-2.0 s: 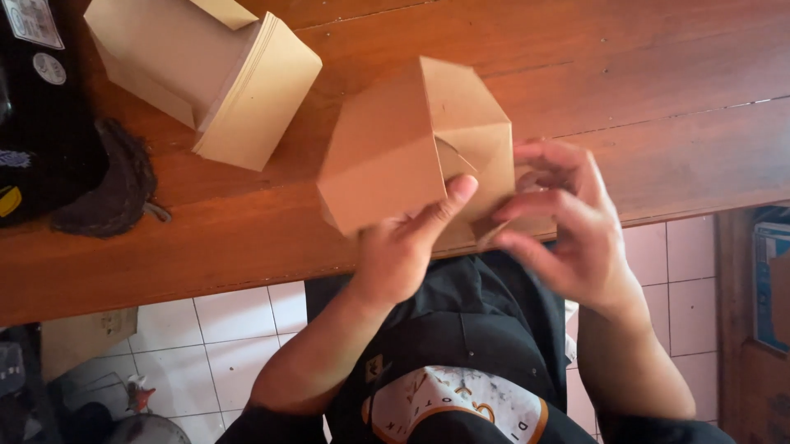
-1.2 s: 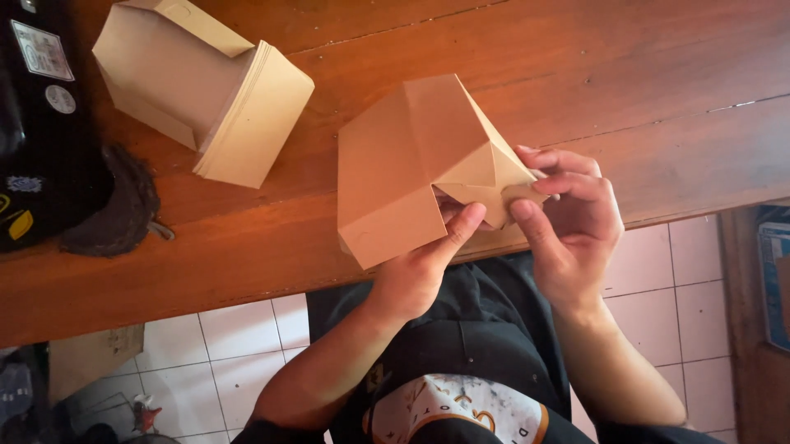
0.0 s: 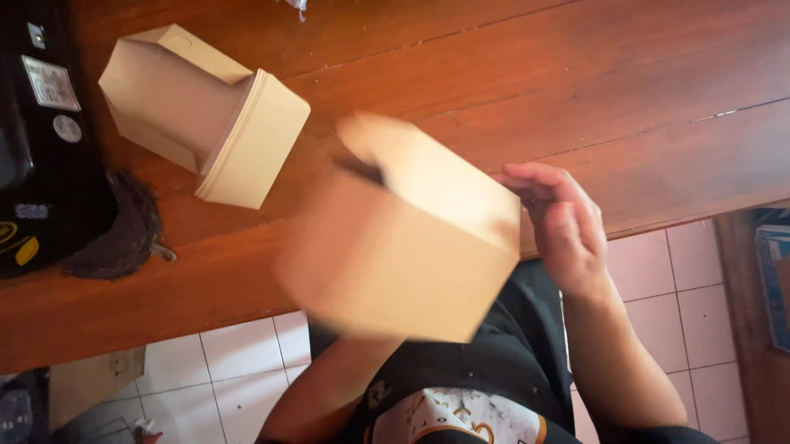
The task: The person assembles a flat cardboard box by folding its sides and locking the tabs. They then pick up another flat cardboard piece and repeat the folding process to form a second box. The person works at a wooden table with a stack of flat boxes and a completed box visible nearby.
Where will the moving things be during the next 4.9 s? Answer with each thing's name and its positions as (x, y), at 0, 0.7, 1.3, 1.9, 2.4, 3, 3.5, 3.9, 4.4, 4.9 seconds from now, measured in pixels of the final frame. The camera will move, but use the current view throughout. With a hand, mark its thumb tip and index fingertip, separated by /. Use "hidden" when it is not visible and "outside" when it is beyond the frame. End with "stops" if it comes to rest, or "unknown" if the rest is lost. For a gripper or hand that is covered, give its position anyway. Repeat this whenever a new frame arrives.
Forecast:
brown cardboard folding box: (401, 234) (463, 258) (452, 223) (459, 244) (420, 152) (424, 173) (391, 173) (415, 202) (419, 202) (418, 165)
left hand: (466, 240)/(468, 238) (465, 231)/(475, 220) (490, 250)/(492, 227) (489, 257)/(482, 234) (443, 234)/(455, 230) (443, 219)/(447, 209) (457, 209)/(467, 221) (486, 206)/(474, 221) (468, 193)/(458, 209) (487, 251)/(511, 237)
right hand: (566, 210)/(510, 170) (522, 229)/(499, 217) (504, 214)/(529, 216) (503, 229)/(500, 210) (519, 189)/(540, 154) (476, 237)/(527, 208) (506, 226)/(490, 221) (524, 234)/(508, 228) (522, 214)/(499, 214) (582, 202)/(551, 153)

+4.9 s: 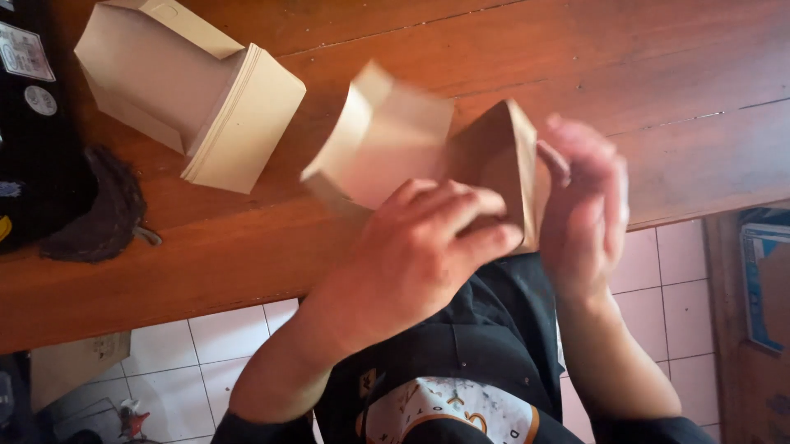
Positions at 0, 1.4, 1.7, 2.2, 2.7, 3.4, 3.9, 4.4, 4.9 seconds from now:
brown cardboard folding box: (426, 154) (468, 166) (441, 193) (458, 175) (447, 175) (460, 172) (448, 176) (444, 153) (498, 167)
left hand: (494, 247)/(520, 234) (396, 170)/(402, 156) (492, 189)/(476, 156) (464, 178)/(458, 155) (518, 194)/(502, 167) (526, 211)/(510, 193) (504, 207)/(497, 192) (506, 209)/(509, 187) (445, 195)/(425, 191)
right hand: (598, 200)/(566, 146) (552, 151)/(587, 152) (524, 182)/(548, 193) (544, 162)/(552, 146) (548, 171)/(535, 174) (518, 217)/(532, 208) (524, 207)/(540, 196) (490, 188)/(515, 186) (599, 128)/(608, 133)

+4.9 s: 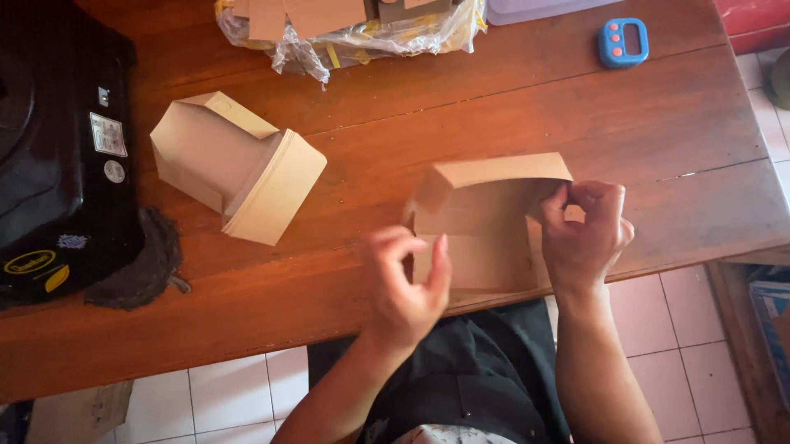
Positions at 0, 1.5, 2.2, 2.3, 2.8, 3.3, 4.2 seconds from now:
brown cardboard folding box: (488, 222) (466, 227) (470, 210) (477, 215) (483, 221) (487, 225) (461, 255)
left hand: (439, 243)/(422, 239) (407, 230)/(378, 205) (434, 242)/(432, 230) (440, 246)/(439, 233) (443, 247)/(438, 239) (447, 252)/(437, 248) (395, 235)/(374, 188)
right hand: (568, 188)/(576, 193) (435, 239)/(454, 251) (467, 228)/(486, 220) (465, 236)/(484, 229) (468, 244)/(473, 243) (461, 250)/(473, 242) (428, 269)/(414, 239)

